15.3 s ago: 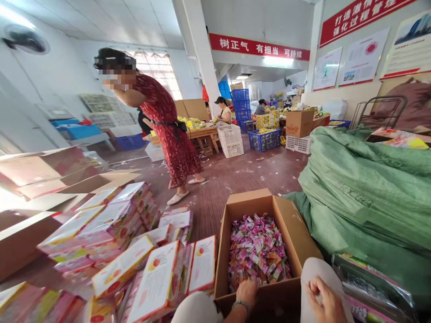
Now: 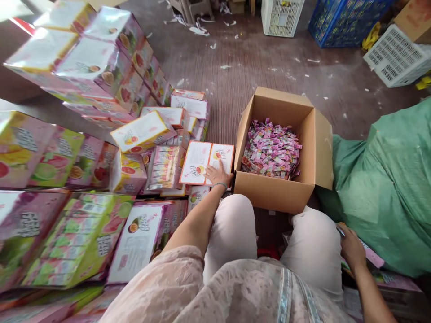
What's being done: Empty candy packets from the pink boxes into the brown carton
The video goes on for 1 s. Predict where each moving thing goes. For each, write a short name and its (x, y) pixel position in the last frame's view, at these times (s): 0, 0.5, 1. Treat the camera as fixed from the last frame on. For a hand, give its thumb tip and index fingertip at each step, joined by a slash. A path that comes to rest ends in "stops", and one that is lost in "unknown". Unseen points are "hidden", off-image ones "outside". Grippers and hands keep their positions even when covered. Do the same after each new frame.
orange-pink grapefruit candy box: (197, 163) (205, 153) (283, 137)
left hand: (232, 173)/(217, 160) (203, 153)/(203, 151) (274, 142)/(279, 144)
right hand: (339, 233)/(336, 225) (343, 223)/(343, 219) (306, 139)/(286, 131)

